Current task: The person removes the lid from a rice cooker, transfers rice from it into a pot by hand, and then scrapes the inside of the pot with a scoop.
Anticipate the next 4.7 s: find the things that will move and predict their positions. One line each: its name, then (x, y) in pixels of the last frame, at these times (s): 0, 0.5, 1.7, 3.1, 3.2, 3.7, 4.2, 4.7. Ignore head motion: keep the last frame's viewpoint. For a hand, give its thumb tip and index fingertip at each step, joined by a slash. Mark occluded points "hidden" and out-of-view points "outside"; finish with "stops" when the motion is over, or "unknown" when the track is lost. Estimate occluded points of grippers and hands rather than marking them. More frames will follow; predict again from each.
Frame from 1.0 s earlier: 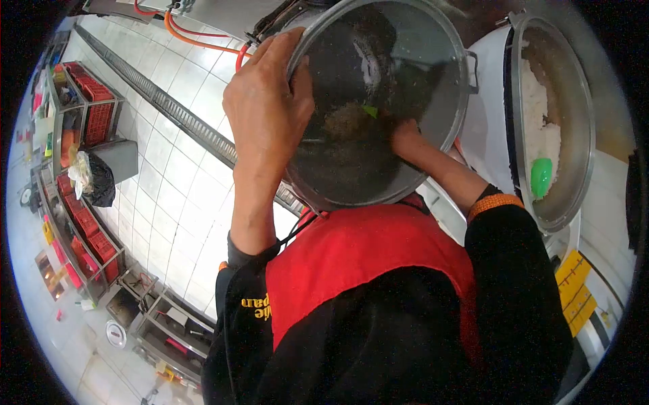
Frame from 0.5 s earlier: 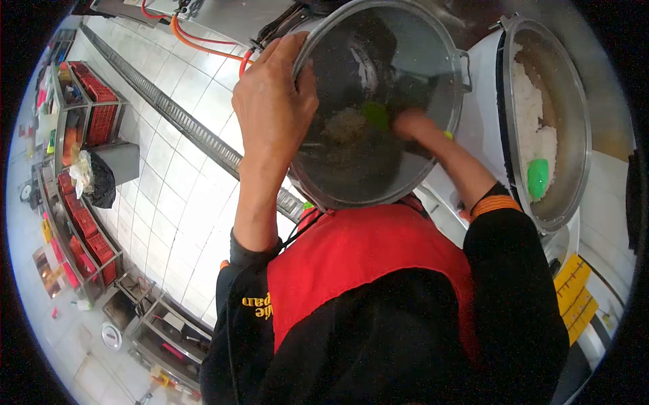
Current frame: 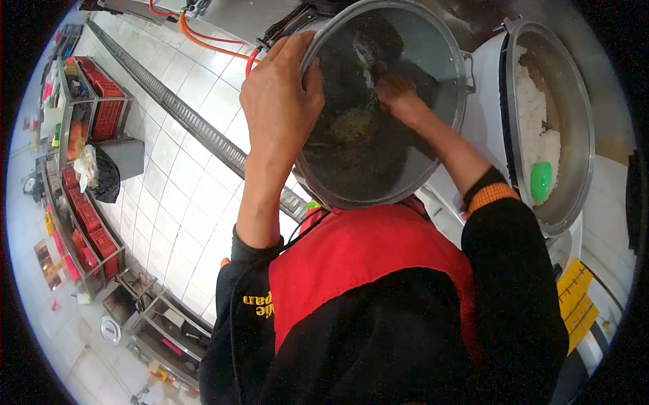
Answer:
lime green plastic scoop: (371, 81) (365, 117) (335, 112) (351, 128) (363, 84) (322, 141) (340, 145) (347, 142)
left hand: (310, 60)/(311, 36) (314, 62)/(312, 36) (304, 70)/(304, 48) (295, 63)/(288, 41) (295, 62)/(287, 42) (304, 56)/(294, 37) (306, 64)/(300, 41) (312, 74)/(314, 49)
right hand: (380, 89)/(375, 74) (369, 92)/(368, 76) (345, 120)/(327, 100) (357, 126)/(354, 106) (359, 95)/(361, 79) (323, 140)/(316, 127) (357, 142)/(351, 128) (365, 145)/(354, 128)

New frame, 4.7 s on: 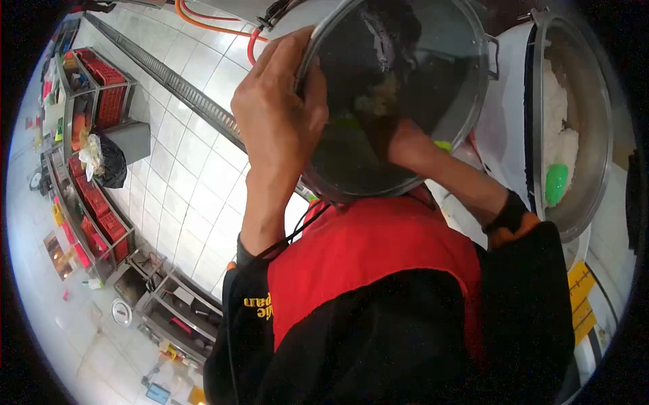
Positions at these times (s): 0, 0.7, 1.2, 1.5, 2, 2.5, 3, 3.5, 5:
lime green plastic scoop: (355, 129) (340, 113) (380, 106) (425, 48) (375, 136) (348, 149) (340, 148) (334, 143) (366, 90)
left hand: (309, 64)/(310, 36) (314, 55)/(321, 23) (308, 46)/(307, 14) (302, 43)/(298, 13) (296, 45)/(289, 14) (294, 56)/(289, 25) (310, 59)/(315, 26) (301, 70)/(306, 36) (299, 41)/(299, 11)
right hand: (374, 132)/(362, 114) (354, 101)/(351, 78) (387, 105)/(382, 86) (430, 75)/(431, 56) (401, 145)/(397, 139) (364, 142)/(357, 124) (361, 133)/(349, 119) (351, 139)/(342, 119) (384, 87)/(377, 72)

